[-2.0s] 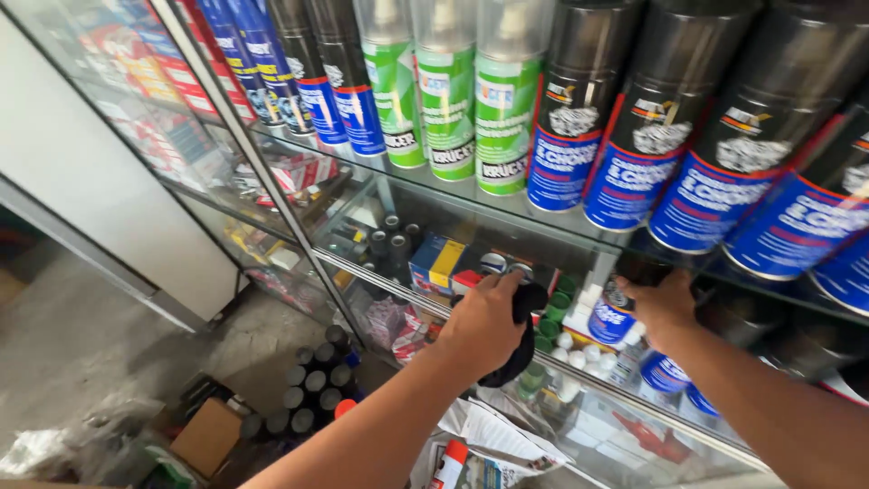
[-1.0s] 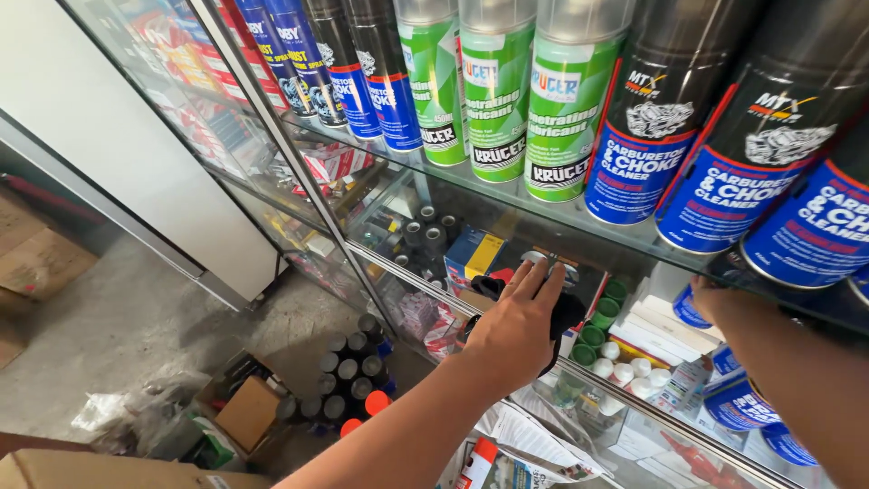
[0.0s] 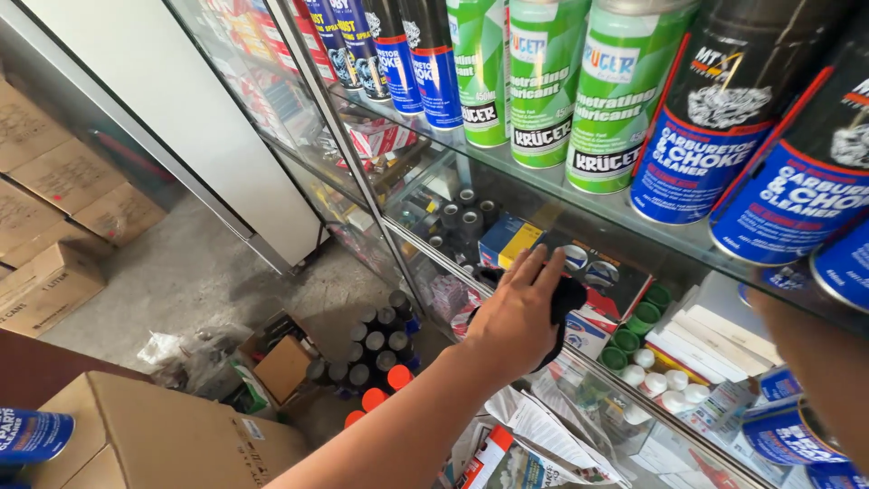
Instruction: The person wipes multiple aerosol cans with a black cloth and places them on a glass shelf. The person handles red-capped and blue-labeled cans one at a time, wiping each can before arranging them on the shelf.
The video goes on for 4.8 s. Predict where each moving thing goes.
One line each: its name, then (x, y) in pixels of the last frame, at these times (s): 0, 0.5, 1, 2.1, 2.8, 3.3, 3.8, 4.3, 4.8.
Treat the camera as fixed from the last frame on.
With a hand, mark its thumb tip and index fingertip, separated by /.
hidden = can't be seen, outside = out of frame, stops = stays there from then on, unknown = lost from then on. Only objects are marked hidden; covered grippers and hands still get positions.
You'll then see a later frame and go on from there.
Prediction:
black cloth: (559, 310) (428, 363) (54, 418) outside outside (151, 342) (101, 329) (136, 458) outside
black and blue brake cleaner can: (771, 283) (746, 316) stops
black and blue brake cleaner can: (24, 436) (24, 436) (24, 436) outside outside outside (56, 405) (83, 392) outside
left hand: (553, 320)/(557, 249) (427, 316)/(404, 309) outside/(37, 406) outside outside (91, 294)/(130, 258) outside/(128, 281) outside/(124, 346) outside/(191, 435)
right hand: (773, 304)/(742, 301) (534, 305)/(528, 310) (90, 365)/(54, 415) outside outside outside (60, 280)/(191, 221) (114, 242)/(227, 220) (140, 349)/(212, 314)

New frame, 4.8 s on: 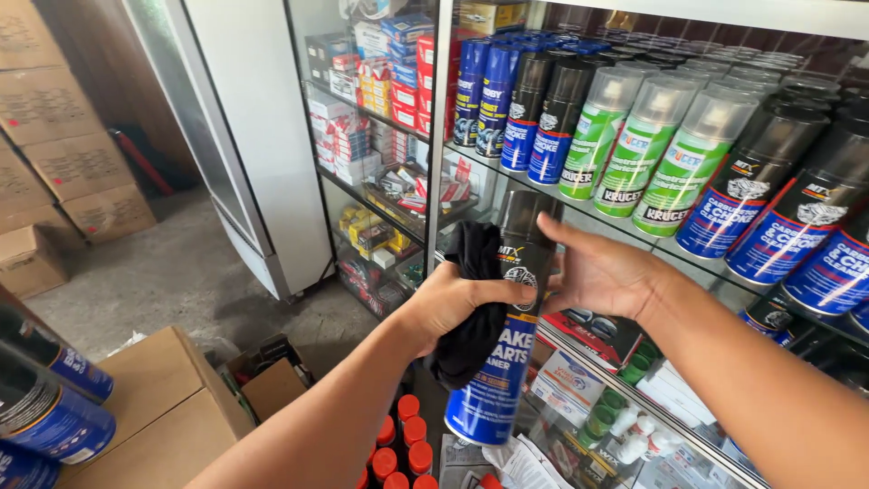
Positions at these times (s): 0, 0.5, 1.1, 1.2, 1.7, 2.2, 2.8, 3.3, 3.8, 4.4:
black cloth: (471, 310) (571, 372) (651, 340) (662, 354) (659, 357) (644, 353) (643, 350) (662, 328) (650, 323) (540, 327)
black and blue brake cleaner can: (508, 319) (591, 277) (692, 348) (710, 351) (732, 357) (716, 374) (727, 386) (729, 380) (742, 372) (759, 329)
left hand: (527, 296)/(522, 283) (543, 387)/(591, 316) (688, 302)/(650, 314) (699, 319)/(672, 312) (685, 326)/(666, 309) (669, 319)/(651, 307) (664, 325)/(648, 302) (647, 345)/(671, 297) (636, 342)/(655, 291) (556, 268)/(529, 269)
right hand: (544, 218)/(513, 230) (609, 232)/(604, 232) (704, 297)/(695, 287) (700, 321)/(706, 303) (725, 353)/(766, 334) (744, 353)/(733, 364) (763, 385)/(747, 388) (766, 391)/(749, 388) (751, 385)/(729, 377) (524, 272)/(499, 284)

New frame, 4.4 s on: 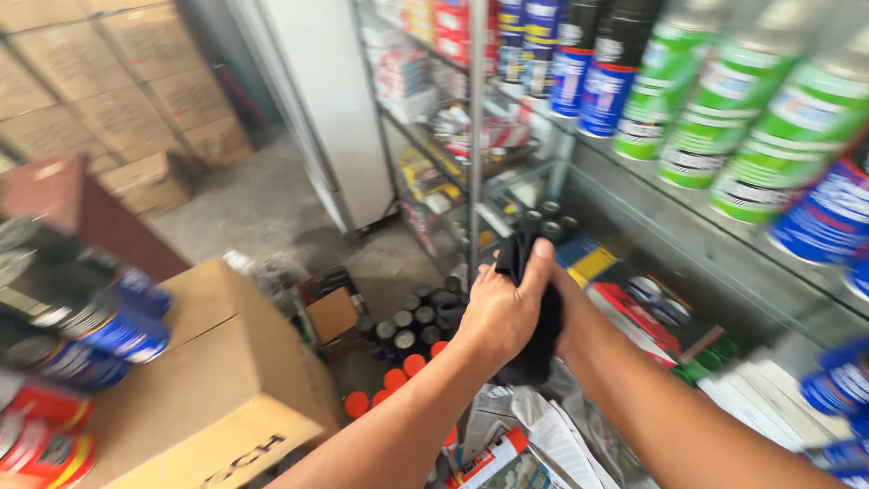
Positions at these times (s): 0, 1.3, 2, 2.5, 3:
black cloth: (535, 319) (81, 375) (132, 252) (238, 212) (424, 285)
black and blue brake cleaner can: (84, 312) (41, 327) (54, 352) (198, 321) (455, 219)
left hand: (552, 256)/(531, 249) (82, 346)/(69, 315) (131, 242)/(111, 235) (256, 156)/(274, 186) (419, 204)/(449, 236)
right hand: (533, 250)/(501, 260) (132, 341)/(111, 270) (119, 321)/(153, 271) (211, 307)/(241, 239) (490, 113)/(505, 103)

